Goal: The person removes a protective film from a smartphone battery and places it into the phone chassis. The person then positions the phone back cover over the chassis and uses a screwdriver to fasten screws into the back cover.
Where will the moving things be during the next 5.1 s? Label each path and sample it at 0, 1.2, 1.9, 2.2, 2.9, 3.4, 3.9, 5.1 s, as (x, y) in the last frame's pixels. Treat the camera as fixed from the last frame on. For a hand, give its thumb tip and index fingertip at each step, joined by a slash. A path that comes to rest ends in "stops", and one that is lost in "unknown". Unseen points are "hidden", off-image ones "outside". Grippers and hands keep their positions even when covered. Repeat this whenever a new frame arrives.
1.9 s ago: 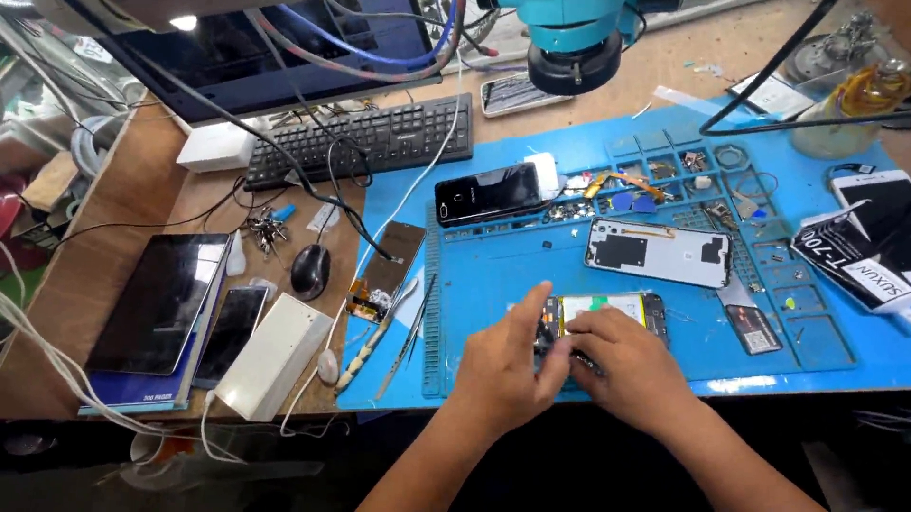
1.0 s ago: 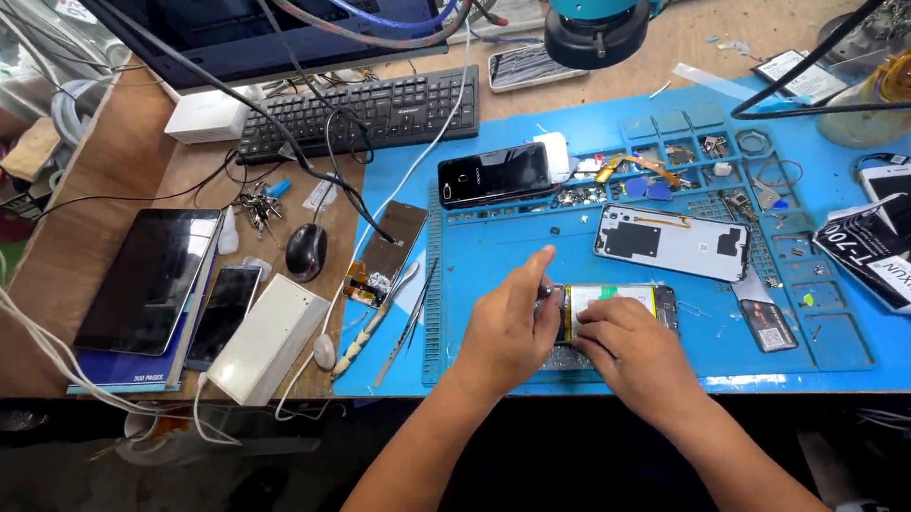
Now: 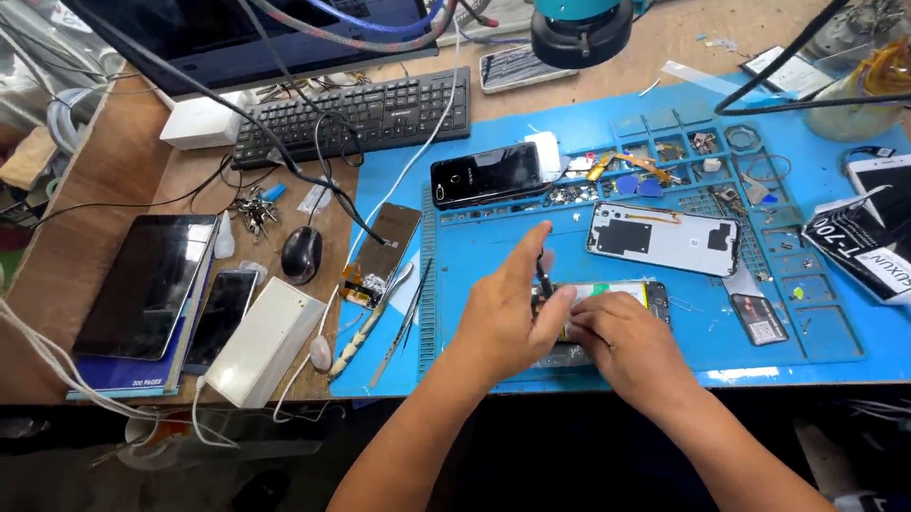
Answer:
precision screwdriver: (544, 280) (517, 261) (543, 266) (540, 265) (534, 260) (529, 257) (488, 264) (512, 261)
open phone chassis with battery: (604, 309) (589, 314) (583, 317) (579, 320) (561, 322) (581, 317) (591, 319) (589, 316)
left hand: (568, 293)/(547, 227) (531, 256)/(512, 212) (550, 263)/(557, 208) (560, 254)/(568, 210) (571, 259)/(545, 210) (546, 254)/(535, 206) (502, 259)/(485, 217) (524, 269)/(519, 212)
right hand: (573, 327)/(574, 327) (578, 276)/(581, 277) (578, 294)/(581, 290) (571, 307)/(575, 294) (570, 312)/(567, 295) (569, 307)/(573, 292) (559, 252)/(562, 245) (554, 354)/(546, 297)

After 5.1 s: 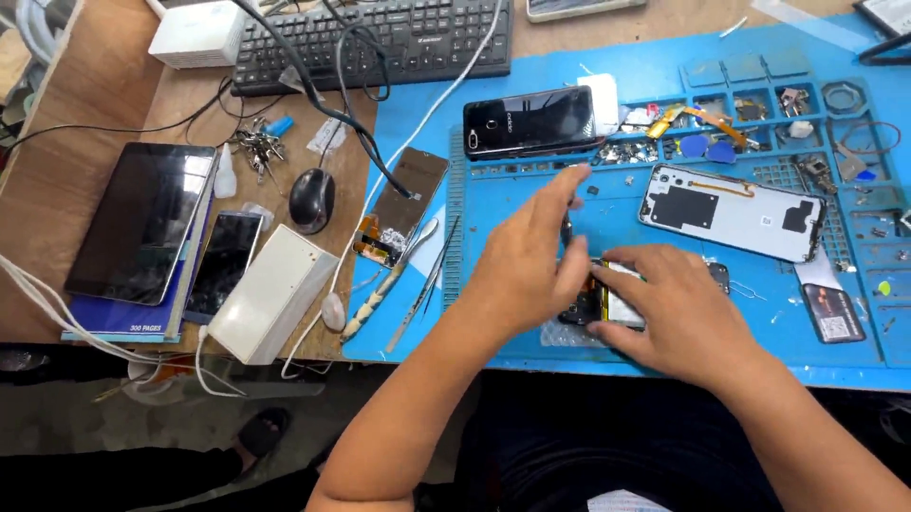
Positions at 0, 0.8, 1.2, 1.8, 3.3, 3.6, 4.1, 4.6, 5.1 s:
precision screwdriver: (567, 230) (541, 227) (513, 244) (557, 260) (553, 261) (538, 254) (523, 267) (541, 279) (547, 281)
left hand: (579, 240)/(585, 172) (561, 228)/(542, 174) (522, 238)/(511, 188) (558, 272)/(565, 216) (565, 254)/(559, 192) (561, 255)/(541, 196) (547, 264)/(517, 217) (560, 280)/(544, 232) (581, 311)/(611, 256)
right hand: (593, 333)/(590, 270) (588, 292)/(591, 252) (601, 219)/(604, 216) (585, 332)/(583, 280) (584, 324)/(583, 284) (586, 321)/(583, 278) (611, 218)/(608, 218) (592, 328)/(596, 285) (594, 328)/(595, 294)

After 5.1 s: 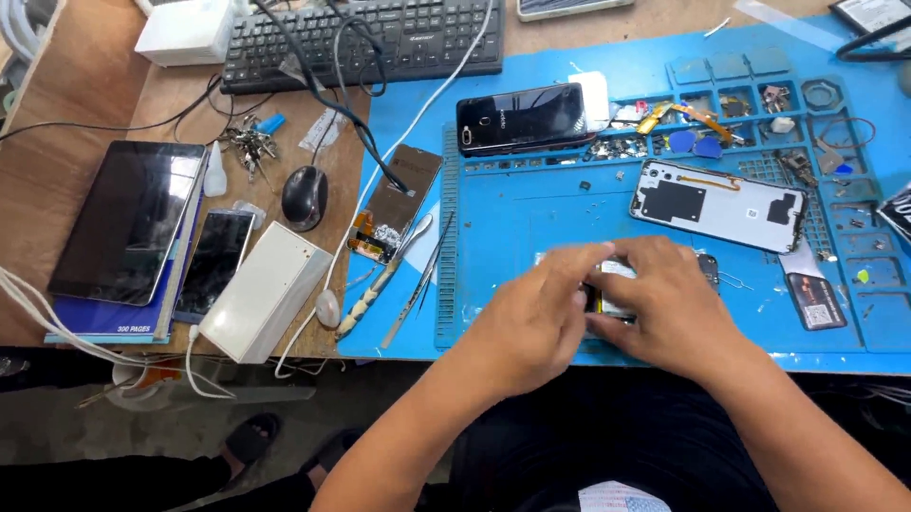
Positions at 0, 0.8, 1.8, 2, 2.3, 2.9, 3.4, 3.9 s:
precision screwdriver: (546, 274) (557, 278) (544, 267) (543, 264) (548, 264) (548, 269) (563, 274) (564, 271)
left hand: (579, 303)/(609, 248) (583, 274)/(556, 221) (565, 270)/(546, 217) (563, 269)/(542, 217) (574, 271)/(547, 217) (560, 273)/(549, 223) (562, 280)/(573, 229) (574, 283)/(585, 217)
right hand: (590, 322)/(591, 289) (587, 322)/(587, 284) (632, 258)/(623, 246) (637, 250)/(628, 238) (595, 302)/(592, 293) (622, 193)/(619, 187) (608, 213)/(602, 207) (584, 325)/(579, 285)

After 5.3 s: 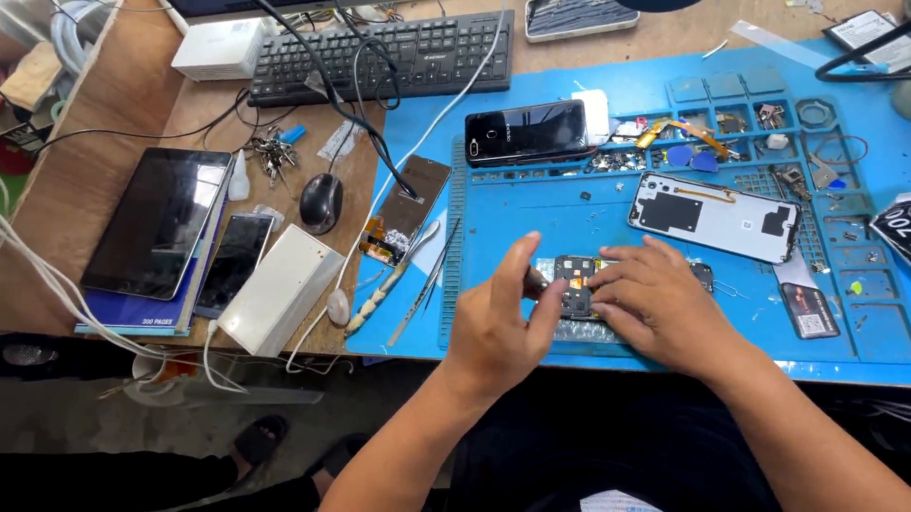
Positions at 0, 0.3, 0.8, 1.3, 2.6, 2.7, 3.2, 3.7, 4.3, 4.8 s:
precision screwdriver: (535, 282) (527, 284) (542, 291) (529, 291) (542, 286) (543, 286) (549, 281) (556, 289) (551, 284) (561, 300)
left hand: (556, 283)/(537, 235) (543, 281)/(529, 234) (554, 292)/(549, 245) (547, 287)/(538, 242) (559, 292)/(561, 245) (568, 281)/(548, 238) (570, 275)/(554, 229) (582, 298)/(566, 230) (564, 289)/(551, 238) (588, 296)/(569, 249)
right hand: (593, 309)/(594, 307) (593, 307)/(602, 306) (609, 273)/(608, 269) (610, 216)/(605, 211) (572, 320)/(568, 291) (573, 322)/(570, 294) (573, 323)/(572, 295) (574, 322)/(571, 294) (587, 299)/(585, 295) (589, 301)/(584, 297)

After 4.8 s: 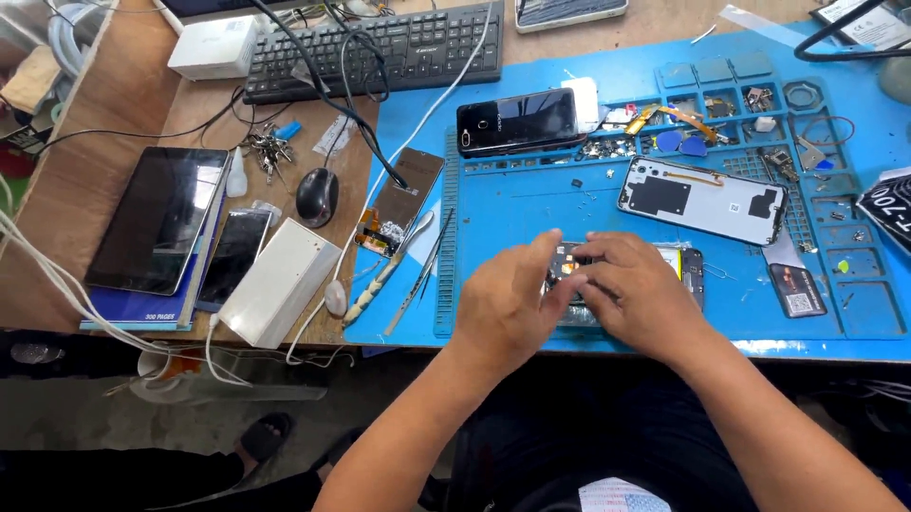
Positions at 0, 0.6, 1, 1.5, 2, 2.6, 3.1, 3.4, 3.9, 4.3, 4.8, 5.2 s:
precision screwdriver: (549, 282) (552, 292) (552, 287) (510, 263) (410, 246) (549, 276) (547, 262) (471, 233) (418, 227) (431, 249) stops
black motherboard shield plate: (568, 267) (568, 267) (568, 267) (568, 267) (568, 267) (568, 267) (568, 267) (568, 267) (568, 267) (562, 271) (567, 276) (489, 234)
left hand: (576, 277)/(556, 231) (579, 302)/(562, 236) (576, 298)/(561, 225) (531, 265)/(494, 217) (423, 244)/(376, 205) (562, 284)/(553, 232) (558, 266)/(544, 217) (484, 237)/(443, 191) (425, 247)/(426, 237) (562, 310)/(551, 214) (563, 308)/(579, 229) (494, 256)/(482, 199)
right hand: (580, 284)/(575, 280) (573, 299)/(574, 296) (570, 300)/(573, 296) (578, 284)/(572, 285) (602, 261)/(597, 255) (609, 287)/(607, 281) (599, 280)/(596, 274) (596, 251)/(600, 247) (603, 204)/(600, 193) (616, 284)/(599, 264) (618, 279)/(599, 254) (707, 218)/(728, 166)

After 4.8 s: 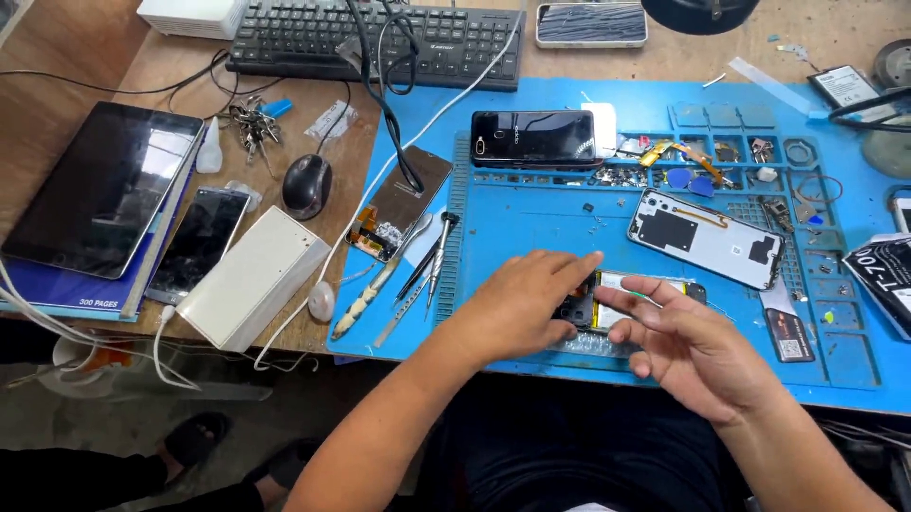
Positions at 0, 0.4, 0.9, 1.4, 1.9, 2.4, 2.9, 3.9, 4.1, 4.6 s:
phone back cover: (706, 239) (701, 234) (695, 260) (682, 317) (661, 303) (668, 298) (659, 292) (641, 279) stops
black motherboard shield plate: (578, 302) (500, 249) (485, 243) stops
left hand: (572, 334)/(598, 255) (505, 273)/(500, 213) (596, 283)/(596, 227) (598, 286)/(617, 275) (609, 326)/(615, 315) (609, 319)/(623, 327) (601, 324)/(610, 323) (565, 328)/(576, 315) (567, 330)/(577, 318) (583, 329)/(590, 314)
right hand: (640, 312)/(617, 284) (716, 258)/(738, 210) (740, 286)/(727, 263) (693, 355)/(684, 322) (664, 360)/(671, 319) (663, 362)/(679, 323) (649, 348)/(665, 313) (608, 364)/(605, 325) (610, 368)/(607, 327) (619, 364)/(615, 320)

